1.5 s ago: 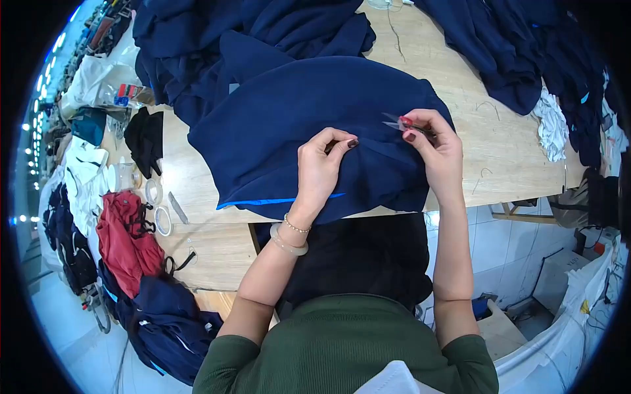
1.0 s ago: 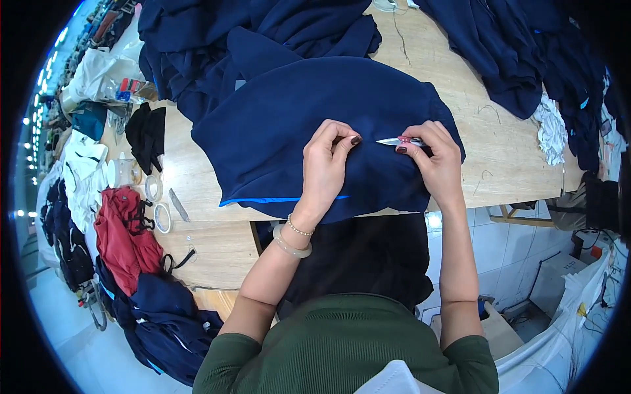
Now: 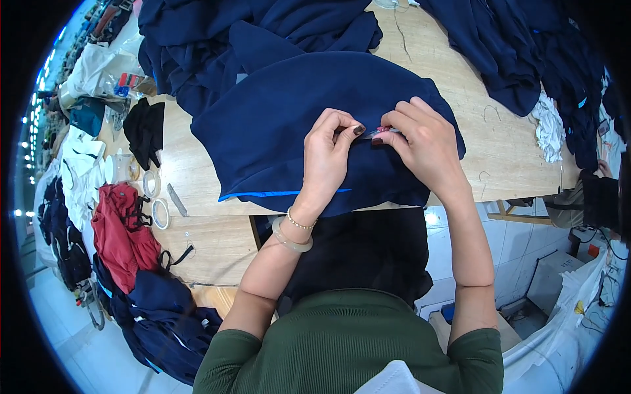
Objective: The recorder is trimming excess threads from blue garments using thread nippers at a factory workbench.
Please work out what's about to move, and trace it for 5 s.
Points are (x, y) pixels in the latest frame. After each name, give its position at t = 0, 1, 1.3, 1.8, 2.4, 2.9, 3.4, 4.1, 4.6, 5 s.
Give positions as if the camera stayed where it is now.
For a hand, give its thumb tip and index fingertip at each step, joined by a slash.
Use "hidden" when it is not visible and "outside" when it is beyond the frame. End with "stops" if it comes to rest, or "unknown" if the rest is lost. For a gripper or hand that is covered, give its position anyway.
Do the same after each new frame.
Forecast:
navy track pants with blue stripe: (330, 124) (319, 133) (321, 129) (336, 130) (311, 152) (325, 142) (337, 141) (378, 120) (370, 116) (365, 114)
red-handled thread nippers: (382, 133) (404, 201) (397, 178) (501, 167) (551, 139) (421, 124) (372, 113) (486, 159) (365, 172) (441, 177)
left hand: (355, 126)/(356, 130) (206, 181)/(218, 189) (225, 190)/(228, 193) (242, 197)/(244, 201) (171, 191)/(169, 186) (246, 139)/(235, 108) (297, 136)/(287, 91) (326, 180)/(334, 155) (333, 177)/(337, 151) (337, 176)/(342, 145)
right hand: (380, 137)/(392, 129) (391, 189)/(390, 180) (392, 171)/(387, 169) (483, 153)/(476, 154) (532, 133)/(532, 129) (393, 121)/(383, 107) (335, 108)/(336, 105) (475, 157)/(468, 145) (361, 155)/(360, 144) (426, 154)/(427, 146)

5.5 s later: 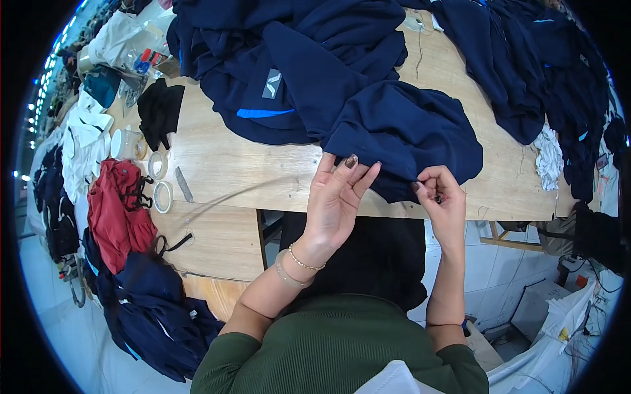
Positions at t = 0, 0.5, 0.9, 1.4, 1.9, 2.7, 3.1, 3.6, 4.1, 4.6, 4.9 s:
red-handled thread nippers: (437, 195) (406, 176) (422, 174) (416, 171) (434, 177) (420, 167) (422, 165) (428, 160) (428, 152) (400, 110) (406, 105)
left hand: (351, 161)/(349, 140) (354, 162)/(355, 139) (359, 163)/(369, 144) (358, 162)/(373, 149) (357, 161)/(371, 150) (359, 157)/(368, 147) (358, 157)/(367, 153) (356, 159)/(366, 152) (309, 157)/(321, 152) (357, 157)/(360, 148) (341, 152)/(354, 148)
right hand: (417, 188)/(423, 179) (403, 182)/(400, 180) (409, 179)/(427, 162) (402, 175)/(423, 163) (397, 177)/(420, 146) (406, 176)/(428, 167) (409, 170)/(430, 165) (406, 171)/(429, 158) (408, 141)/(407, 149) (389, 117)/(388, 111) (385, 103)/(381, 96)

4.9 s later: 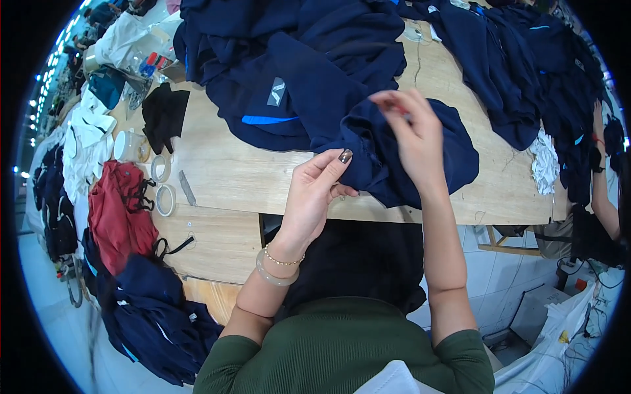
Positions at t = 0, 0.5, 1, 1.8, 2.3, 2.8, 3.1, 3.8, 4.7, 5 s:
navy track pants with blue stripe: (385, 136) (387, 135) (376, 136) (364, 134) (364, 133) (363, 134) (364, 135) (365, 133) (379, 133) (379, 132)
red-handled thread nippers: (404, 113) (393, 151) (356, 132) (380, 153) (382, 156) (380, 160) (382, 157) (377, 162) (406, 157) (396, 143)
left hand: (343, 158)/(355, 154) (346, 170)/(343, 157) (321, 160)/(325, 158) (333, 158)/(339, 155) (340, 160)/(346, 156) (341, 160)/(349, 157) (340, 161)/(348, 157) (342, 162)/(350, 158) (350, 183)/(357, 183) (326, 171)/(331, 166)
right hand: (385, 112)/(381, 105) (371, 159)/(371, 163) (357, 145)/(357, 141) (378, 163)/(388, 150) (382, 165)/(390, 152) (376, 171)/(389, 154) (378, 171)/(389, 154) (371, 173)/(383, 158) (381, 172)/(375, 157) (384, 158)/(373, 147)

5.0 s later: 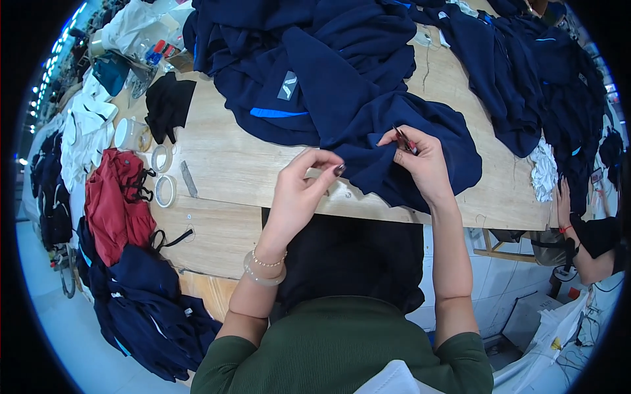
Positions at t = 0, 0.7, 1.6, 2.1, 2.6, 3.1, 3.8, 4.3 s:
red-handled thread nippers: (405, 144) (474, 103) (440, 139) (425, 168) (427, 157) (428, 157) (438, 150) (419, 166)
left hand: (336, 167)/(341, 163) (356, 152)/(356, 153) (372, 157)/(372, 155) (374, 156)/(374, 156) (370, 159)/(370, 157) (371, 161)/(376, 157) (374, 165)/(383, 156) (376, 163)/(385, 154)
right hand: (392, 157)/(383, 146) (458, 107)/(445, 108) (434, 142)/(428, 141) (412, 174)/(428, 159) (418, 169)/(423, 149) (419, 167)/(425, 148) (416, 162)/(426, 148) (404, 171)/(421, 155)

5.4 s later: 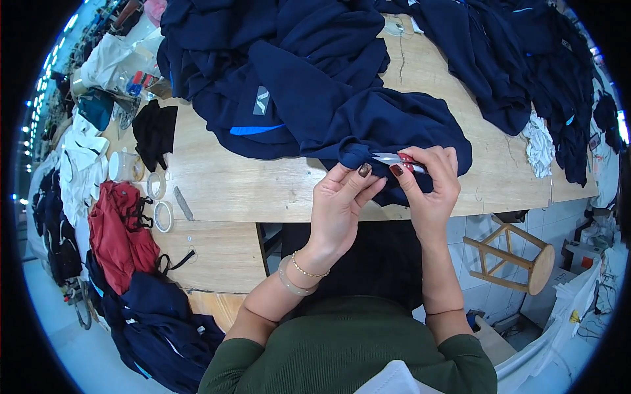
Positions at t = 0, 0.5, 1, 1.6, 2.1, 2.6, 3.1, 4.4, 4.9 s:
navy track pants with blue stripe: (375, 131) (375, 130) (342, 152) (353, 153) (387, 151) (400, 145) (403, 146) (396, 150) (394, 150)
red-handled thread nippers: (405, 163) (400, 162) (510, 170) (491, 147) (502, 162) (506, 161) (451, 138) (443, 142) (419, 145)
left hand: (359, 169)/(368, 157) (362, 170)/(370, 158) (176, 207)/(171, 195) (257, 178)/(232, 167) (357, 219)/(373, 199) (331, 119)/(312, 103) (393, 133)/(399, 122) (386, 129)/(388, 133) (388, 132)/(389, 135)
right hand: (389, 169)/(404, 156) (389, 166)/(400, 155) (503, 151)/(493, 155) (477, 141)/(477, 144) (484, 148)/(481, 146) (494, 150)/(491, 154) (430, 130)/(424, 127) (430, 147)/(443, 139) (415, 150)/(422, 142)

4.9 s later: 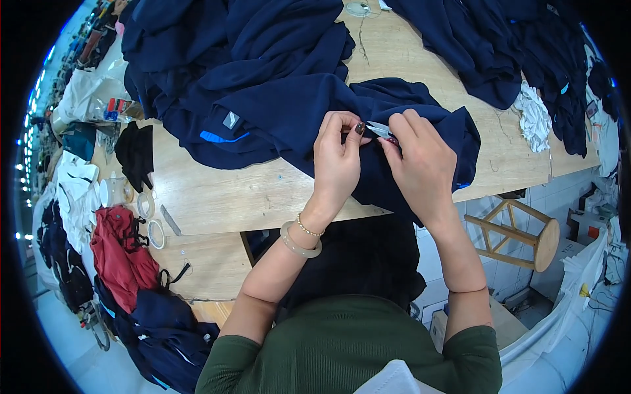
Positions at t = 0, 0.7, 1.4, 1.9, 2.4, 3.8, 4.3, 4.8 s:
navy track pants with blue stripe: (370, 140) (371, 139) (369, 139) (371, 142) (364, 136) hidden (377, 132) (383, 134)
red-handled thread nippers: (390, 135) (401, 128) (401, 134) (385, 132) (434, 122) (410, 80) (479, 111) (487, 158)
left hand: (358, 124)/(360, 126) (355, 123)/(359, 126) (357, 122)/(360, 127) (360, 120)/(361, 124) (294, 118)/(302, 119) unknown
right hand: (388, 140)/(393, 131) (390, 131)/(404, 132) (393, 136)/(407, 134) (384, 137)/(391, 133) (412, 112)/(416, 116) (393, 86)/(388, 79) (466, 98)/(457, 103) (472, 146)/(469, 146)

